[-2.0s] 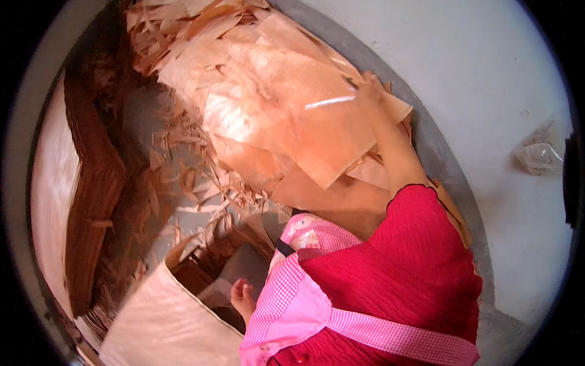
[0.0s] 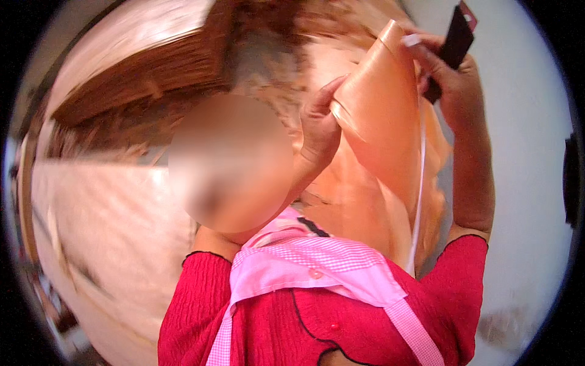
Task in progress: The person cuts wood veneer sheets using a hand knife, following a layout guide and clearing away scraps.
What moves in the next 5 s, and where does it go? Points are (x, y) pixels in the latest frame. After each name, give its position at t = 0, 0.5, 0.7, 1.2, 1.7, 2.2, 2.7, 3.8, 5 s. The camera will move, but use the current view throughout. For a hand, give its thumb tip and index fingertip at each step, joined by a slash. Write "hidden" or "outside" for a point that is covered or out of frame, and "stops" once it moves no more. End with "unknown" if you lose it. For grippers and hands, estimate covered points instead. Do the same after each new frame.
black utility knife: (451, 50) outside outside (127, 40) (84, 69) (56, 178) (53, 216) (60, 220) (61, 228)
white tape strip: (421, 169) (291, 32) (276, 39) (143, 55) (100, 80) (48, 149) hidden hidden hidden
long orange veneer piece: (382, 114) (87, 194) (112, 237) (99, 221) (90, 215) (90, 215) (90, 215) (90, 215) (65, 237)
pale tapered veneer scrap: (60, 251) (60, 251) (60, 251) (60, 251) (60, 251) (60, 251) (58, 238) (66, 222) (103, 263)
left hand: (348, 111)/(334, 80) (87, 261)/(88, 255) (138, 284)/(136, 279) (125, 187)/(113, 194) (116, 214)/(111, 227) (112, 231)/(114, 241) (82, 264)/(85, 270) (52, 226)/(53, 230) (68, 257)/(58, 261)
right hand: (423, 51)/(413, 48) outside outside (123, 48)/(125, 51) (81, 76)/(84, 76) (57, 172)/(57, 172) (55, 214)/(52, 220) (62, 215)/(63, 218) (58, 229)/(60, 234)

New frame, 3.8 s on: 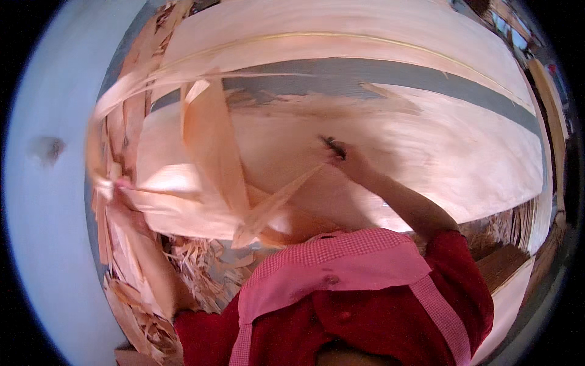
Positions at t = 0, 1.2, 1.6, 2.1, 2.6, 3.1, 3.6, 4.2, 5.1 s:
black utility knife: (335, 148) (289, 141) (360, 168) (360, 195) (335, 178) (396, 182) (399, 121) (381, 117) (340, 87)
long orange veneer piece: (229, 178) (268, 132) (305, 138) (315, 128) (289, 136) (286, 142) (300, 143) (319, 123) (270, 117)
pale tapered veneer scrap: (165, 186) (165, 150) (165, 150) (165, 150) (165, 150) (165, 150) (165, 150) hidden hidden
left hand: (121, 190)/(122, 185) (221, 112)/(231, 90) (291, 106)/(306, 100) (250, 81)/(252, 76) (235, 153)/(236, 141) (196, 161)/(195, 161) (203, 117)/(201, 116) (208, 105)/(204, 102) (212, 106)/(208, 102)
right hand: (322, 161)/(321, 155) (298, 135)/(291, 127) (361, 167)/(355, 145) (357, 187)/(356, 175) (340, 175)/(338, 160) (408, 185)/(404, 176) (395, 123)/(400, 119) (380, 121)/(384, 105) (336, 99)/(335, 88)

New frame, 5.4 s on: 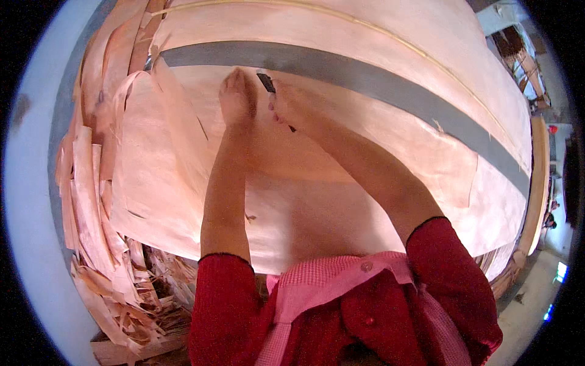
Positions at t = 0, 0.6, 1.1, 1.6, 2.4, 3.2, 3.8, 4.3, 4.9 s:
black utility knife: (271, 90) (246, 72) (258, 101) (300, 131) (440, 166) (445, 199) (386, 284) (412, 227) (416, 221)
long orange veneer piece: (343, 133) (320, 134) (338, 131) (375, 150) (379, 156) (376, 158) (341, 229) (360, 181) (311, 191)
left hand: (245, 81)/(242, 73) (247, 81)/(242, 67) (245, 81)/(238, 67) (300, 107)/(292, 83) (274, 108)/(275, 86) (278, 104)/(278, 82) (280, 87)/(278, 69) (261, 79)/(258, 59) (259, 83)/(257, 63)
right hand: (273, 98)/(276, 92) (249, 77)/(247, 76) (263, 99)/(261, 93) (306, 137)/(300, 127) (448, 161)/(437, 160) (444, 202)/(445, 195) (386, 289)/(386, 283) (411, 232)/(412, 228) (410, 230)/(413, 232)

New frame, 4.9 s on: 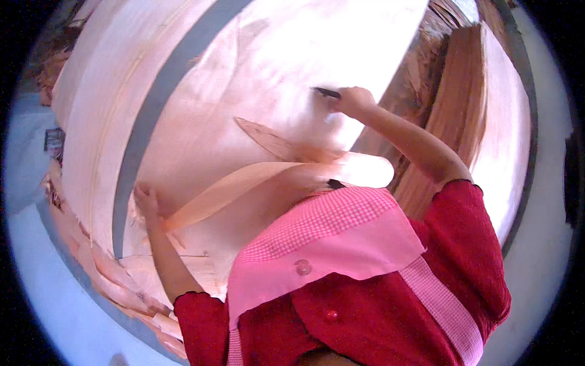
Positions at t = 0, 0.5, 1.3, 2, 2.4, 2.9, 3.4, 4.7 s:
black utility knife: (330, 93) (364, 98) (280, 43) (273, 81) (231, 111) (238, 66) (183, 182) (139, 178)
white tape strip: hidden (382, 122) (315, 82) (282, 104) (241, 136) (269, 92) (188, 201) (145, 177)
long orange veneer piece: (265, 174) (267, 182) (258, 199) stops
left hand: (149, 189)/(136, 184) (156, 192)/(143, 184) (274, 73)/(250, 53) (225, 143)/(205, 128) (222, 140)/(209, 127) (220, 158)/(208, 143) (162, 212)/(155, 201) (154, 204)/(142, 199)
right hand: (334, 107)/(344, 101) (365, 113)/(360, 112) (273, 57)/(276, 61) (274, 101)/(280, 104) (226, 128)/(230, 135) (249, 76)/(255, 73) (184, 196)/(188, 195) (147, 178)/(149, 171)

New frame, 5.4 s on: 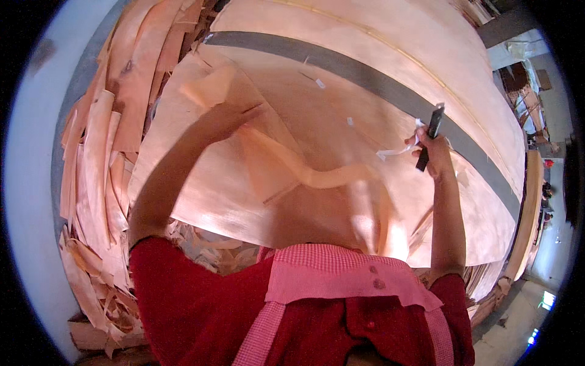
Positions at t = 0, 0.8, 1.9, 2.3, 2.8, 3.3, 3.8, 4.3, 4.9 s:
black utility knife: (431, 135) (255, 170) (149, 124) (184, 135) (182, 142) (208, 140) (218, 133) (222, 128) (152, 235)
white tape strip: (400, 149) (243, 182) (117, 107) (180, 46) (177, 65) (175, 85) stops
long orange veneer piece: (297, 167) (95, 176) hidden hidden hidden hidden hidden hidden hidden
large pale veneer sheet: (324, 174) (324, 174) (324, 174) (324, 174) (324, 174) (324, 174) (324, 174) (261, 198) (210, 205)
long bamboo pole: (388, 44) (388, 44) (388, 44) (388, 44) (388, 44) (343, 129) (332, 168) (346, 178) (258, 239)
left hand: (237, 119)/(252, 112) (62, 233)/(64, 234) (115, 93)/(119, 93) (208, 56)/(214, 55) (234, 8)/outside (180, 83)/(182, 81) (211, 87)/(225, 73) (222, 95)/(228, 79) (196, 98)/(196, 94)
right hand: (417, 129)/(415, 132) (233, 178)/(239, 175) (147, 128)/(153, 122) (183, 138)/(196, 135) (179, 145)/(198, 144) (203, 138)/(216, 139) (209, 141)/(216, 144) (212, 132)/(220, 143) (148, 223)/(151, 225)

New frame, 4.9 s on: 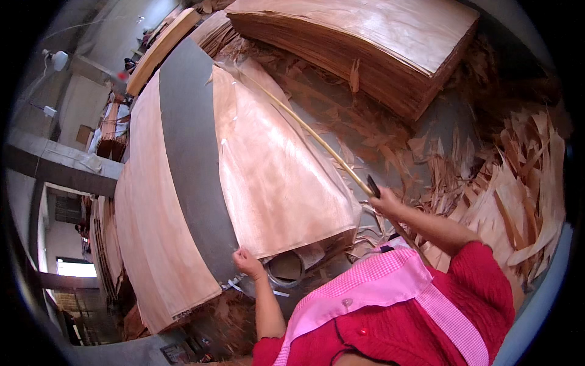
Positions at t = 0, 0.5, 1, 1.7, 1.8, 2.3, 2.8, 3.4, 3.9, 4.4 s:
black utility knife: (374, 188) (399, 226) (423, 225) (447, 230) (447, 235) (479, 189) (505, 82) (485, 25) (479, 11) (472, 18)
large pale veneer sheet: (274, 169) (343, 125) (370, 130) (378, 144) (366, 150) (388, 117) (394, 38) (394, 1) outside (406, 1)
long bamboo pole: (320, 142) hidden hidden hidden hidden (504, 221) (523, 99) (498, 37) (494, 23) (489, 30)
left hand: (242, 247)/(243, 252) (423, 139)/(422, 134) (414, 153)/(412, 140) (377, 110)/(369, 92) (378, 111)/(374, 109) (403, 110)/(377, 95) (469, 123)/(455, 94) (431, 54)/(427, 47) (444, 29)/(441, 23) (448, 42)/(444, 37)
right hand: (368, 200)/(370, 198) (394, 227)/(393, 220) (418, 231)/(416, 229) (443, 232)/(441, 226) (442, 241)/(439, 234) (470, 199)/(468, 195) (501, 79)/(498, 79) (482, 25)/(480, 26) (478, 13)/(477, 13) (470, 17)/(467, 15)

